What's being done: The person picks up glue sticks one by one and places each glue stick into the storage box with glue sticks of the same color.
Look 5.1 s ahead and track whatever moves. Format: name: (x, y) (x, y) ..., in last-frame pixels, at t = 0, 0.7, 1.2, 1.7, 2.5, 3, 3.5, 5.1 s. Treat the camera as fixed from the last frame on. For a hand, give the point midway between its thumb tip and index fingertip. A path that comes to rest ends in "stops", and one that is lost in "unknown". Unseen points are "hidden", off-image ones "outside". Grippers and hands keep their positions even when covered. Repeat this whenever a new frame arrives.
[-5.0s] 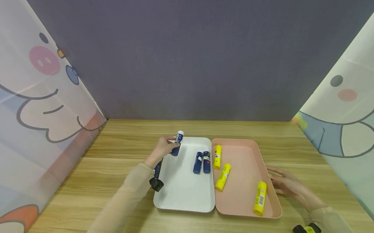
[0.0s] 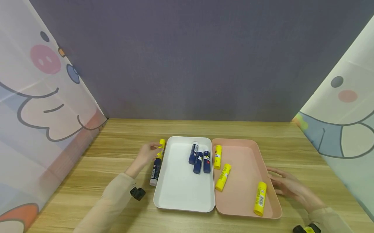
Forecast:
navy glue stick with white base: (155, 172) (155, 172) (155, 172) (155, 172) (155, 173) (154, 173) (151, 170) (166, 157)
left hand: (158, 150) (153, 162) (152, 167) (152, 170) (153, 171) (151, 171) (149, 168) (164, 155)

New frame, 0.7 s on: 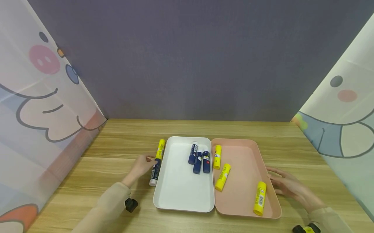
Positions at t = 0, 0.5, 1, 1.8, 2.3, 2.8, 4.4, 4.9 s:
navy glue stick with white base: (155, 173) (155, 173) (155, 173) (155, 173) (153, 173) (151, 170) (165, 157) (173, 157)
left hand: (152, 162) (151, 168) (152, 171) (153, 172) (151, 172) (148, 168) (164, 155) (172, 155)

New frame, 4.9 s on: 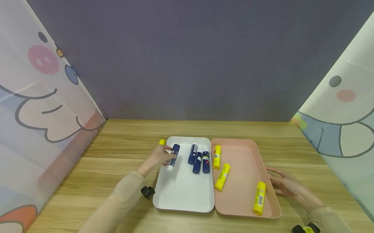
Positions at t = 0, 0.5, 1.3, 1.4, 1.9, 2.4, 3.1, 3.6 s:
navy glue stick with white base: (173, 157) (178, 160) (182, 163) (182, 164) (182, 167) (182, 167) (167, 166) (167, 166)
left hand: (172, 155) (178, 160) (182, 164) (182, 164) (182, 167) (180, 161) (175, 156) (167, 150)

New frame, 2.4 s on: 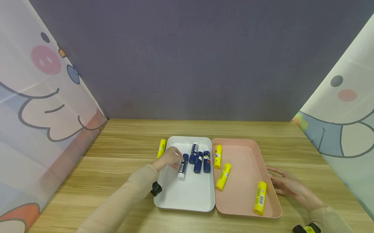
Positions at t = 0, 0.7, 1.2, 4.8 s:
navy glue stick with white base: (183, 166) (169, 163) stops
left hand: (181, 161) (175, 155) (168, 150) (157, 154)

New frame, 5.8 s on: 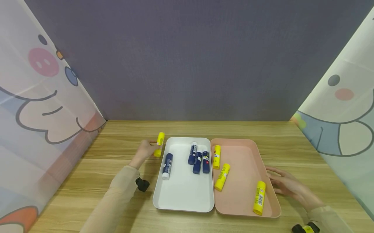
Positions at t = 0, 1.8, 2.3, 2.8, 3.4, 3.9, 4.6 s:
yellow glue stick: (159, 144) (198, 148) (212, 153) (222, 160) (229, 169) (232, 178) (234, 180)
left hand: (156, 146) (199, 150) (213, 155) (224, 162) (231, 171) (232, 180) (236, 182)

